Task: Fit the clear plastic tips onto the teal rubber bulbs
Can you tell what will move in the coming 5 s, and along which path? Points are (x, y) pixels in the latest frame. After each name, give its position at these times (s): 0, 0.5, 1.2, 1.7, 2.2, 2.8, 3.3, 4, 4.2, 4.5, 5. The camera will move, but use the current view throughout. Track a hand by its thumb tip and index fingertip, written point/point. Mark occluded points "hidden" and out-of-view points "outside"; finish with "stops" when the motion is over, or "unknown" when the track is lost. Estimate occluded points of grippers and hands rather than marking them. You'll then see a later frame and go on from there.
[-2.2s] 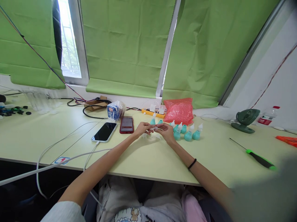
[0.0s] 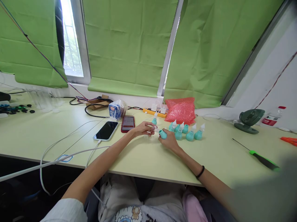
teal rubber bulb: (163, 134) (162, 136) (163, 136) (164, 136) (166, 133) (164, 134) (163, 135) (165, 141) stops
clear plastic tip: (156, 130) (157, 131) (158, 132) (160, 130) (164, 127) (159, 130) (158, 131) (159, 132) (159, 129) stops
right hand: (161, 137)/(161, 137) (162, 137)/(161, 137) (160, 140)/(159, 140) (157, 136)/(159, 137) (161, 129)/(162, 133) (161, 135)/(164, 138) (160, 137)/(163, 139) (158, 135)/(158, 139) (159, 132)/(158, 138) stops

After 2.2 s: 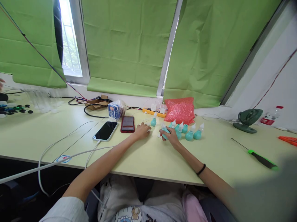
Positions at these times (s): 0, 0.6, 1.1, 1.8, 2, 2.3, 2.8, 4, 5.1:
teal rubber bulb: (165, 133) (164, 134) (163, 135) (165, 140) (164, 138) (163, 139) (164, 139) (164, 140) (165, 123)
clear plastic tip: (163, 126) (158, 130) (158, 131) (159, 132) (158, 129) (158, 129) (159, 129) (159, 129) (168, 110)
left hand: (152, 131)/(152, 129) (155, 124)/(154, 124) (156, 129)/(156, 124) (156, 128)/(156, 125) (156, 125)/(157, 124) (156, 125)/(157, 125) (157, 127)/(158, 125) (158, 124)/(161, 126) (154, 130)/(155, 132)
right hand: (160, 129)/(162, 133) (160, 135)/(163, 138) (160, 137)/(162, 139) (158, 135)/(158, 139) (159, 132)/(158, 138) (158, 132)/(158, 137) (158, 132)/(159, 137) (157, 133)/(158, 138) (164, 117)/(163, 118)

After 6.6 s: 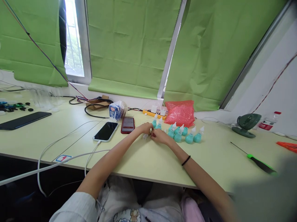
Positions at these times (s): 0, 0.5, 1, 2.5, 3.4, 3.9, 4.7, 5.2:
left hand: (154, 131)/(154, 129) (158, 129)/(158, 127) (157, 133)/(155, 129) (155, 134)/(158, 130) (157, 135)/(159, 131) (157, 137)/(159, 131) (158, 137)/(159, 136) (159, 134)/(160, 135)
right hand: (150, 137)/(151, 136) (158, 135)/(157, 135) (159, 132)/(158, 131) (157, 135)/(157, 133) (156, 137)/(155, 135) (155, 139)/(155, 130) (156, 138)/(157, 131) (156, 137)/(158, 129)

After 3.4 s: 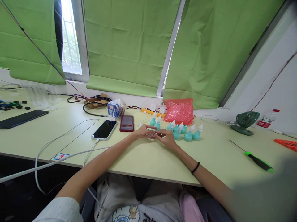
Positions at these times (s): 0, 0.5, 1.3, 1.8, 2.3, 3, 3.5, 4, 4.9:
teal rubber bulb: (183, 129) (183, 129) (183, 129) (183, 129) (183, 129) (179, 107) (161, 134) (160, 136) (162, 142)
left hand: (156, 133)/(158, 129) (156, 135)/(158, 129) (157, 135)/(158, 134) (158, 132)/(158, 133) (155, 128)/(156, 125) (155, 127)/(156, 124) (155, 126)/(155, 126) (156, 133)/(156, 134) (158, 141)/(159, 138)
right hand: (155, 135)/(154, 133) (154, 137)/(153, 128) (154, 136)/(156, 129) (155, 135)/(157, 127) (182, 114)/(180, 112) (182, 106)/(186, 108) (156, 135)/(164, 134) (159, 137)/(158, 136) (158, 147)/(157, 144)

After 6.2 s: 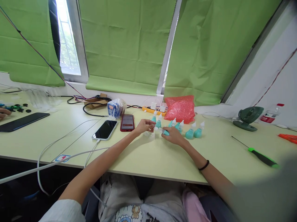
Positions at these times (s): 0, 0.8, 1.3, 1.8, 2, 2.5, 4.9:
teal rubber bulb: (167, 133) (163, 133) (164, 137) (167, 143) (167, 140) (169, 129) (164, 119)
clear plastic tip: (161, 130) (159, 130) (157, 132) (157, 137) (159, 132) (169, 118) hidden
left hand: (156, 126)/(156, 125) (157, 128)/(156, 126) (155, 131)/(156, 129) (156, 135)/(157, 134) (158, 130)/(158, 129) (151, 126)/(152, 126) (157, 162)/(160, 163)
right hand: (163, 134)/(163, 134) (159, 134)/(161, 133) (157, 136)/(161, 140) (157, 141)/(161, 143) (158, 136)/(161, 138) (167, 124)/(167, 125) (165, 115)/(165, 113)

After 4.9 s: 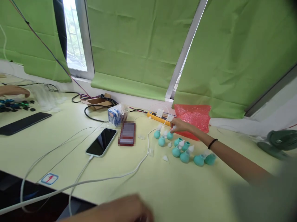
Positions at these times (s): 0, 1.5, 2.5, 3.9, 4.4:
left hand: (151, 215)/(156, 213) (150, 154)/(153, 152) (151, 155)/(153, 154) (152, 158)/(154, 153) (150, 156)/(155, 152)
right hand: (172, 132)/(172, 129) (154, 155)/(152, 152) (153, 160)/(153, 156) (152, 160)/(153, 153) (153, 157)/(154, 151)

